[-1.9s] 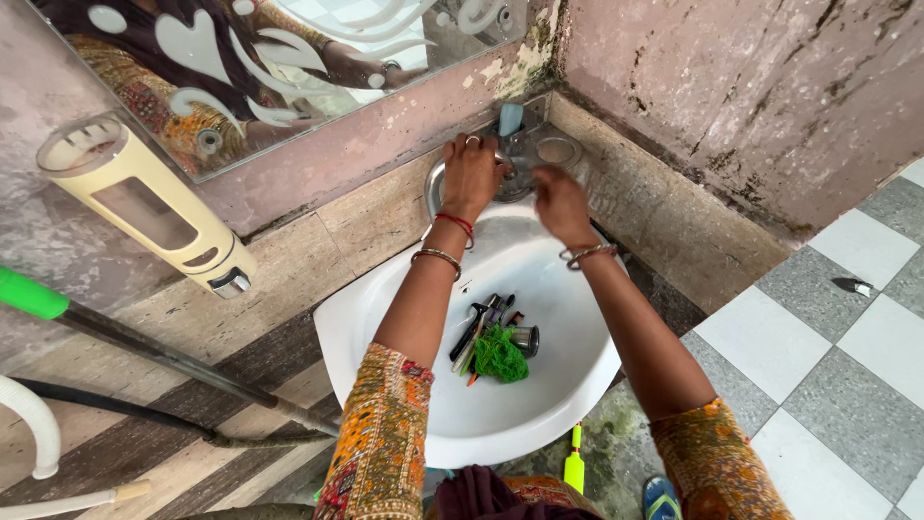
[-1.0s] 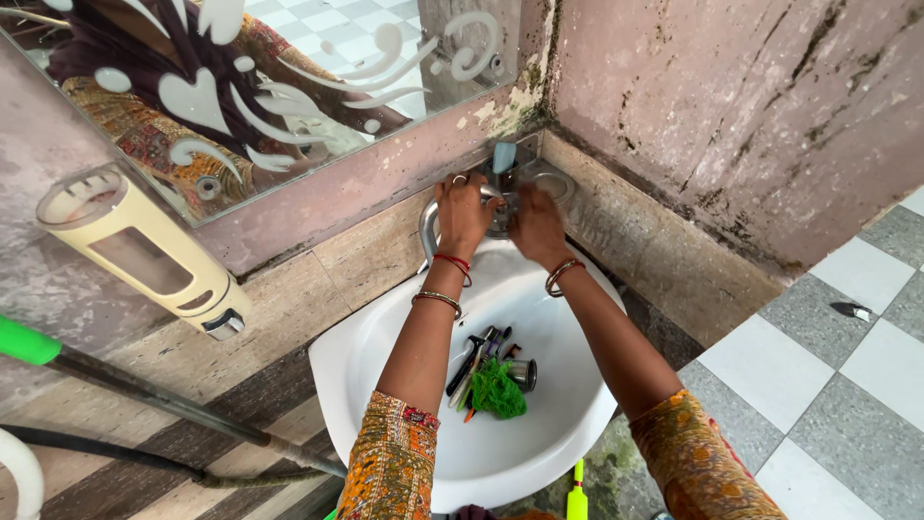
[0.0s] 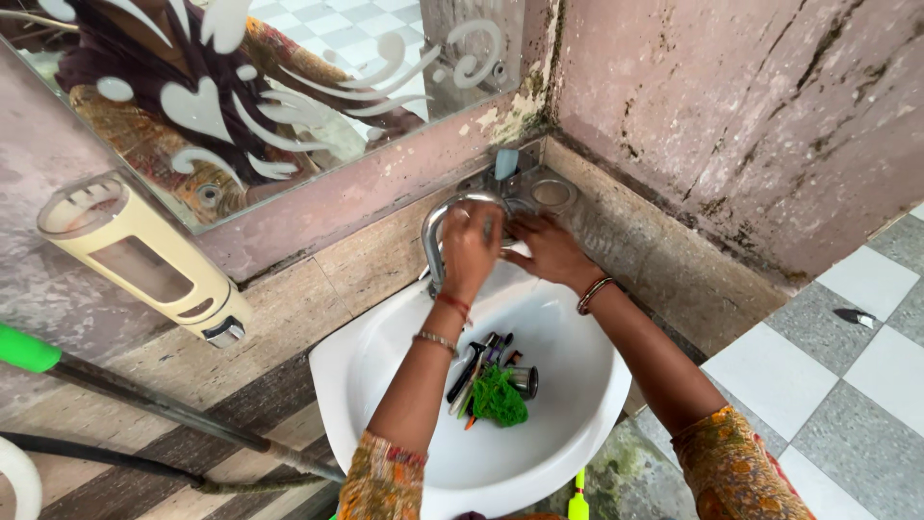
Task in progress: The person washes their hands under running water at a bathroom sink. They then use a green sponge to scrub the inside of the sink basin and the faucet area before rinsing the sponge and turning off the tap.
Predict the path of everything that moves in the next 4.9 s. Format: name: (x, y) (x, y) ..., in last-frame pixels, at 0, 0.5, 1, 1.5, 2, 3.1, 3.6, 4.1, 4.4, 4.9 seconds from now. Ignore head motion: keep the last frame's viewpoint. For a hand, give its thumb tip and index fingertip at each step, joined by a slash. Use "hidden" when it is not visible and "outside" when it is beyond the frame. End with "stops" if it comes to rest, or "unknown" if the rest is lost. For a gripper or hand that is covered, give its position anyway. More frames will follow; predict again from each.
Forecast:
left hand: (494, 217)/(494, 212) (528, 254)/(502, 219) (523, 247)/(506, 222) (503, 251)/(477, 213) (482, 257)/(469, 223) (526, 247)/(518, 221) (516, 248)/(519, 217) (488, 252)/(487, 226) (480, 219)/(476, 204) (492, 206)/(475, 187)
right hand: (505, 253)/(509, 223) (520, 240)/(508, 210) (520, 225)/(518, 208) (510, 232)/(502, 210) (495, 255)/(492, 226) (522, 192)/(520, 177) (526, 195)/(512, 184) (515, 240)/(516, 219) (487, 246)/(493, 219) (501, 253)/(503, 232)

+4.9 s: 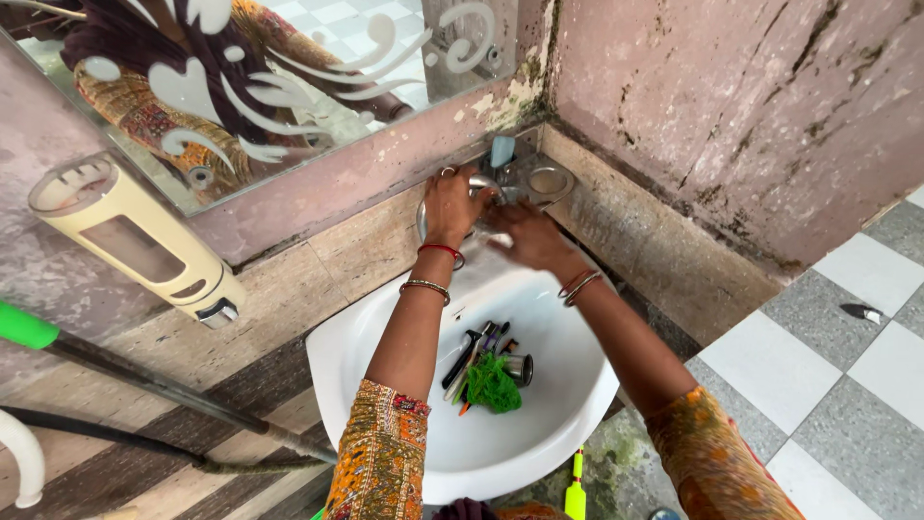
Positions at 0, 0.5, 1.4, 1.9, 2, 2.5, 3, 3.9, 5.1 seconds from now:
curved chrome faucet spout: (446, 186) (444, 189) (439, 228) stops
left hand: (490, 191)/(473, 172) (493, 196)/(473, 179) (452, 230)/(452, 228) (480, 280)/(485, 274) (476, 256)/(485, 249) (476, 298)/(487, 289) (480, 293)/(495, 283) (515, 262)/(517, 252) (479, 257)/(493, 242)
right hand: (498, 238)/(501, 218) (512, 209)/(515, 193) (489, 292)/(481, 296) (500, 262)/(492, 262) (490, 213)/(479, 213) (513, 299)/(496, 298) (528, 289)/(512, 284) (549, 254)/(537, 248) (536, 243)/(517, 233)

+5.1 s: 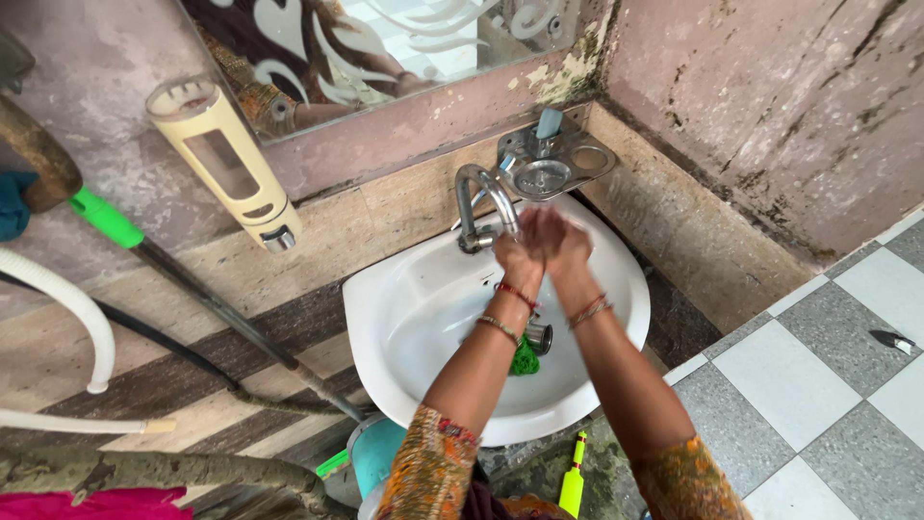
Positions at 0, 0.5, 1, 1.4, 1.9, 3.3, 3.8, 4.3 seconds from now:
left hand: (511, 221)/(527, 207) (513, 254)/(524, 249) (507, 266)/(517, 261) (505, 250)/(524, 239) (478, 281)/(495, 270) (524, 270)/(539, 270) (532, 266)/(541, 264) (517, 271)/(528, 265)
right hand: (568, 214)/(551, 203) (537, 204)/(536, 189) (536, 270)/(523, 264) (556, 252)/(540, 250) (523, 272)/(508, 267) (554, 283)/(543, 273) (523, 207)/(531, 174) (524, 269)/(532, 249)

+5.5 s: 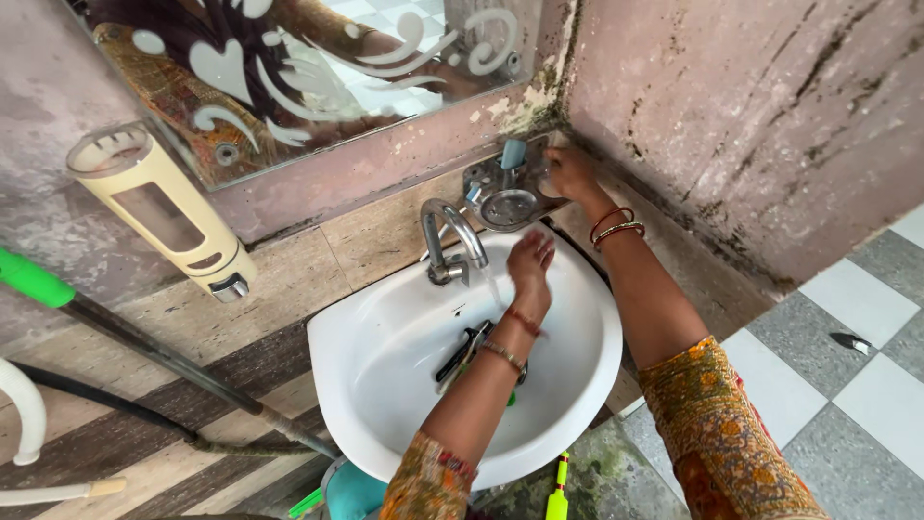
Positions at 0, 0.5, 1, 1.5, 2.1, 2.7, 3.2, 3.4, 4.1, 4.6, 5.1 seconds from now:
small steel cup: (520, 372) (520, 372) (520, 372) (520, 372) (520, 372) (520, 372) (520, 372) (520, 372) (520, 372) (516, 369) (503, 328)
left hand: (531, 234)/(536, 228) (501, 298)/(510, 293) (508, 295)/(522, 290) (490, 298)/(499, 294) (504, 260)/(517, 249) (497, 297)/(505, 293) (484, 316)/(496, 306) (493, 292)/(500, 288) (501, 309)/(509, 305) (490, 327)/(490, 320) (517, 346)/(511, 319)
right hand: (549, 161)/(544, 148) (513, 207)/(528, 179) (510, 234)/(510, 213) (524, 296)/(509, 298) (518, 204)/(506, 207) (501, 255)/(502, 226) (523, 312)/(511, 309) (526, 300)/(514, 293) (505, 233)/(513, 208) (514, 385)/(513, 352) (507, 332)/(504, 322)

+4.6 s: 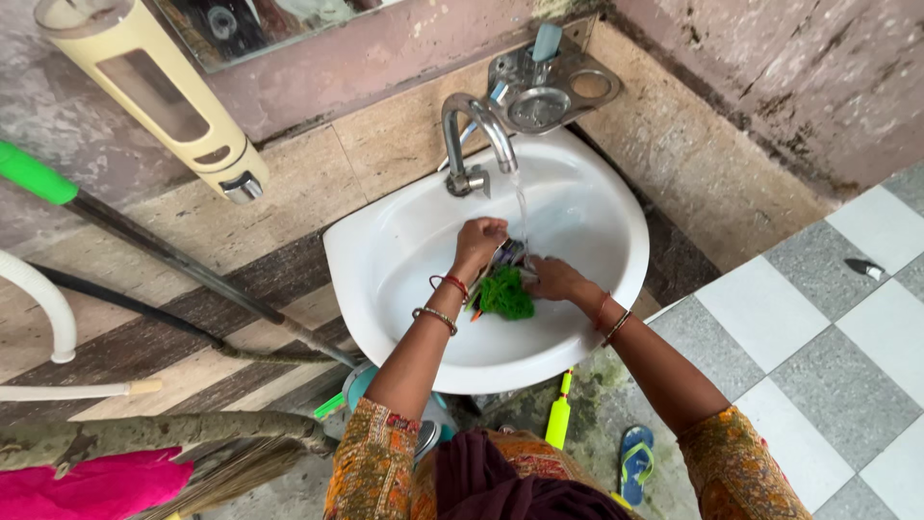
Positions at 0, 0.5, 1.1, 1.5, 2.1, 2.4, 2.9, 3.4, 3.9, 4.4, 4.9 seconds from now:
small steel cup: (528, 274) (518, 231) (507, 233) (512, 228) (513, 206) (510, 223) (508, 206) (504, 209) (515, 217) (510, 211) (502, 221)
left hand: (503, 232)/(504, 225) (531, 252)/(526, 225) (501, 206)/(509, 223) (497, 215)/(509, 237) (496, 220)/(511, 218) (495, 219)/(510, 217) (498, 216)/(520, 216) (502, 212)/(498, 202) (499, 199)/(511, 210) (499, 217)/(512, 217) (490, 235)/(506, 238)
right hand: (525, 290)/(526, 259) (523, 236)/(521, 226) (506, 243)/(512, 239) (506, 245)/(512, 236) (499, 221)/(519, 188) (510, 201)/(500, 216) (497, 212)/(506, 178) (515, 192)/(517, 205) (512, 224)/(527, 233) (503, 231)/(513, 215) (499, 210)/(496, 219)

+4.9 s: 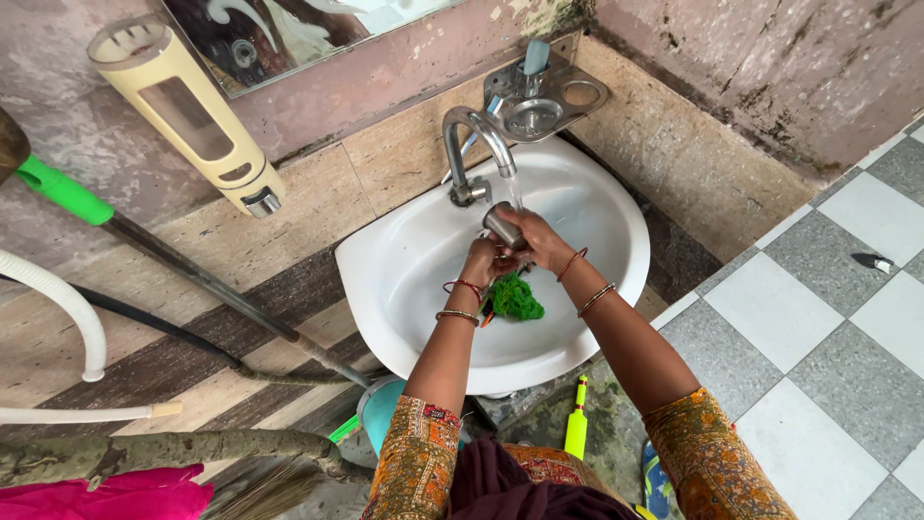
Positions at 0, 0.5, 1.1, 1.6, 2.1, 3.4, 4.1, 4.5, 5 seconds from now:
small steel cup: (504, 225) (527, 225) (599, 143) (571, 91) stops
blue and white toothbrush: (489, 110) (489, 110) (489, 110) (489, 110) (485, 107) (548, 280) (554, 276) (550, 270) (527, 240)
left hand: (494, 239)/(509, 242) (514, 226)/(528, 227) (533, 233)/(525, 249) (518, 240)/(514, 249) (514, 238)/(511, 251) (504, 210)/(522, 212) (503, 208)/(514, 229) (525, 205)/(527, 193) (504, 195)/(526, 195)
right hand: (500, 211)/(498, 221) (520, 241)/(543, 212) (586, 144)/(603, 121) (567, 97)/(571, 84) (486, 109)/(499, 103) (511, 211)/(513, 220) (520, 208)/(513, 223) (525, 219)/(512, 208) (518, 215)/(517, 214)

